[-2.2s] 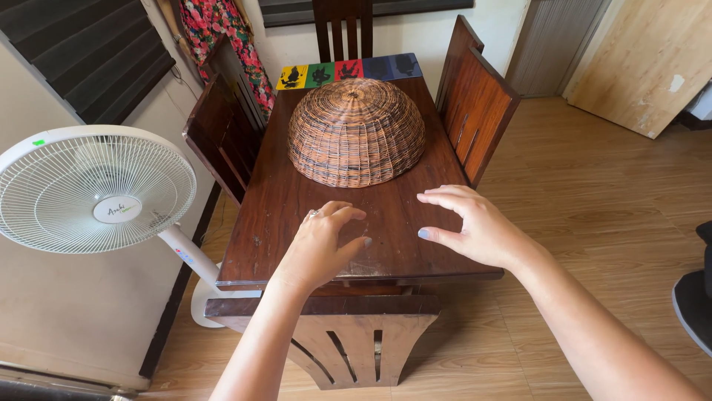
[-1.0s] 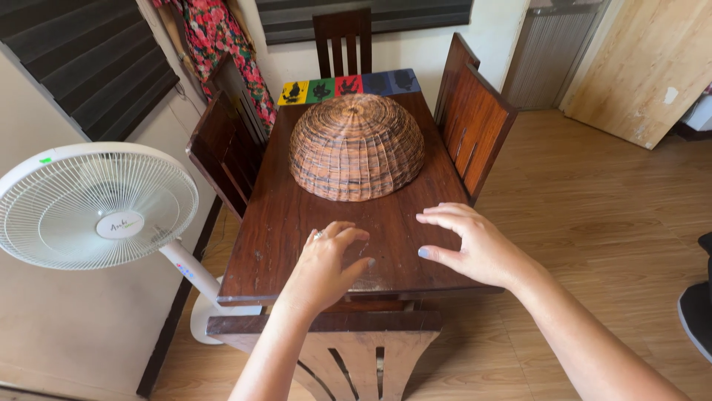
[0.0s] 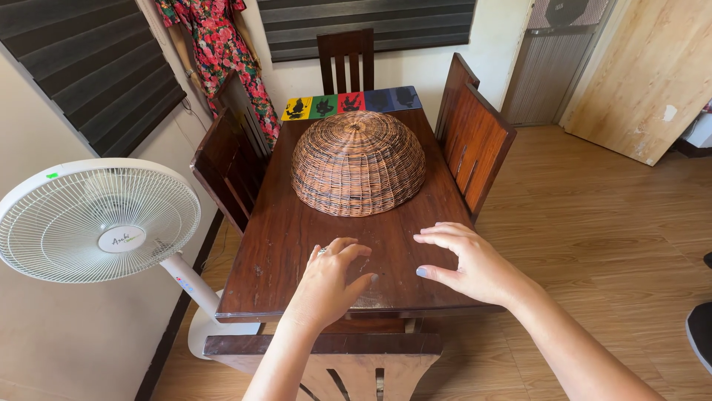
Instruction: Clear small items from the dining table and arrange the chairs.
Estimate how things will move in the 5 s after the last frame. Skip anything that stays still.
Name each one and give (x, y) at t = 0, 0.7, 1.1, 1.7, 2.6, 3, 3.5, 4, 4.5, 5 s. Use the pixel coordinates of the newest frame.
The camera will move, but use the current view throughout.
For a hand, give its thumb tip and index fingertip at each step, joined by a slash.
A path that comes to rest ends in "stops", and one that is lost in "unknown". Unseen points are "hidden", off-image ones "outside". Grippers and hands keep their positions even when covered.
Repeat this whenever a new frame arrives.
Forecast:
left hand: (371, 278)/(365, 253) (370, 277)/(365, 253) (365, 282)/(362, 259) (366, 281)/(362, 259) (366, 281)/(361, 258) (365, 280)/(361, 257) (361, 281)/(357, 257) (356, 286)/(352, 261) (359, 287)/(357, 259) (395, 277)/(388, 252)
right hand: (420, 274)/(415, 238) (416, 277)/(411, 241) (418, 279)/(413, 243) (418, 277)/(414, 243) (423, 278)/(419, 243) (424, 277)/(420, 243) (428, 277)/(425, 241) (432, 277)/(427, 242) (433, 278)/(428, 242) (468, 275)/(462, 239)

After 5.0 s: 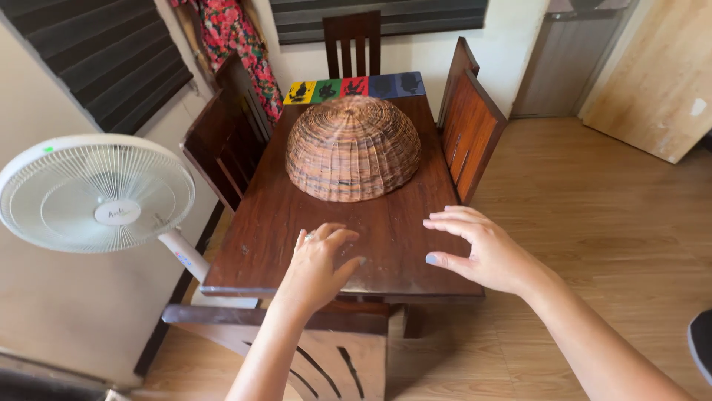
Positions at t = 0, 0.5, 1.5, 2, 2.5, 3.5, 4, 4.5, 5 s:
left hand: (357, 262)/(353, 237) (428, 246)/(417, 222) (429, 169)/(414, 150) (430, 156)/(411, 142) (383, 160)/(360, 136) (358, 176)/(333, 156) (362, 174)/(340, 154) (366, 168)/(345, 152) (371, 138)/(353, 123)
right hand: (429, 262)/(428, 227) (498, 242)/(484, 206) (472, 153)/(454, 130) (466, 128)/(446, 110) (429, 112)/(410, 93) (393, 105)/(371, 91) (384, 106)/(362, 94) (386, 105)/(365, 92) (397, 89)/(378, 75)

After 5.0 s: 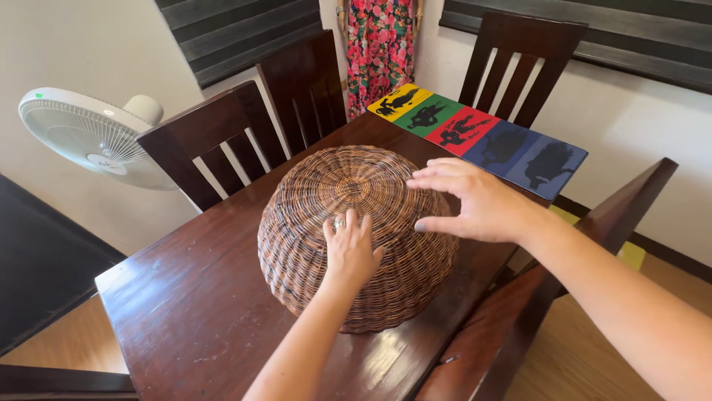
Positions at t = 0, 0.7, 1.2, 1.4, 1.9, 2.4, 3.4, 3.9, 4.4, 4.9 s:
left hand: (381, 251)/(365, 216) (413, 205)/(393, 171) (403, 182)/(378, 154) (397, 163)/(370, 135) (393, 162)/(366, 136) (367, 178)/(340, 153) (229, 327)/(209, 276) (94, 351)/(89, 293) outside outside
right hand: (420, 230)/(410, 185) (480, 152)/(464, 121) (463, 147)/(443, 117) (454, 133)/(433, 104) (443, 124)/(422, 98) (423, 141)/(399, 118) (326, 254)/(306, 215) (231, 286)/(226, 235) (120, 372)/(148, 300) outside

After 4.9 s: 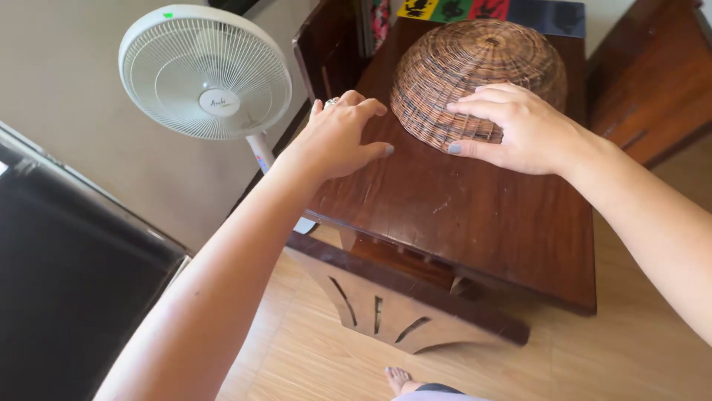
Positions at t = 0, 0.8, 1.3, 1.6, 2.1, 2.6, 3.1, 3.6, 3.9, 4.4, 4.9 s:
dark wooden slatted chair: (389, 303) (380, 302) (394, 293) (407, 302) (407, 302) (407, 302) (407, 302) (407, 302) (407, 302) (407, 302) hidden
left hand: (387, 151)/(380, 110) (355, 224)/(382, 214) (365, 226)/(397, 215) (343, 237)/(369, 186) (306, 83)/(317, 45) (337, 47)/(359, 10) (348, 25)/outside (375, 40)/(401, 11) (381, 41)/(406, 13) (360, 27)/outside (325, 10)/outside
right hand: (454, 151)/(449, 106) (458, 298)/(458, 267) (464, 290)/(465, 260) (423, 273)/(450, 221) (364, 107)/(394, 59) (383, 90)/(421, 52) (385, 80)/(419, 48) (392, 85)/(427, 54) (396, 90)/(429, 62) (385, 76)/(414, 43) (368, 70)/(392, 37)

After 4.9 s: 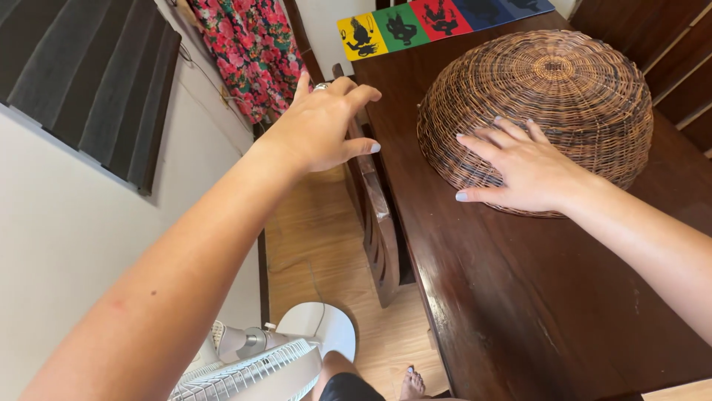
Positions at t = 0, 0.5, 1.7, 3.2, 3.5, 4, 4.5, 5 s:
dark wooden slatted chair: (308, 53) (308, 53) (308, 53) (322, 64) (314, 66) (326, 61) (333, 67) (321, 72)
left hand: (371, 148)/(374, 92) (374, 147)/(376, 98) (430, 64)/(431, 24) (329, 65)/(299, 31) (324, 68)/(293, 39) (333, 59)/(310, 27) (341, 67)/(316, 37) (327, 43)/(310, 25)
right hand: (463, 198)/(463, 135) (477, 193)/(474, 128) (491, 112)/(503, 51) (371, 55)/(363, 3) (370, 52)/(364, 1) (376, 62)/(376, 14) (394, 50)/outside (404, 58)/(408, 7)

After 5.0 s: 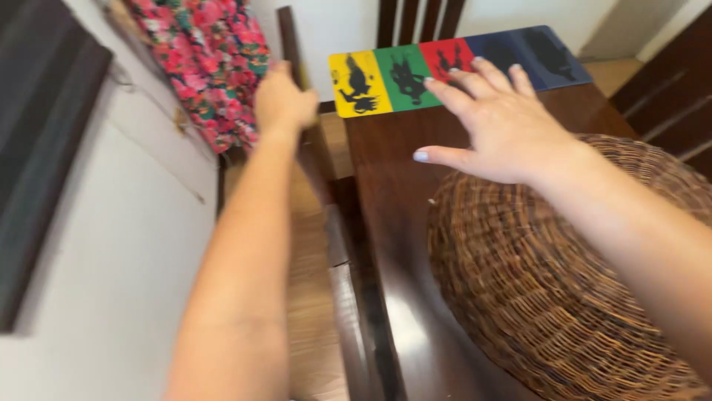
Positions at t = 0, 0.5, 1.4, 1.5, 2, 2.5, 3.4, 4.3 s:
left hand: (304, 96)/(281, 68) (365, 158)/(362, 116) outside/(658, 346) outside outside outside outside outside
right hand: (421, 158)/(430, 78) (447, 192)/(459, 97) outside outside unknown

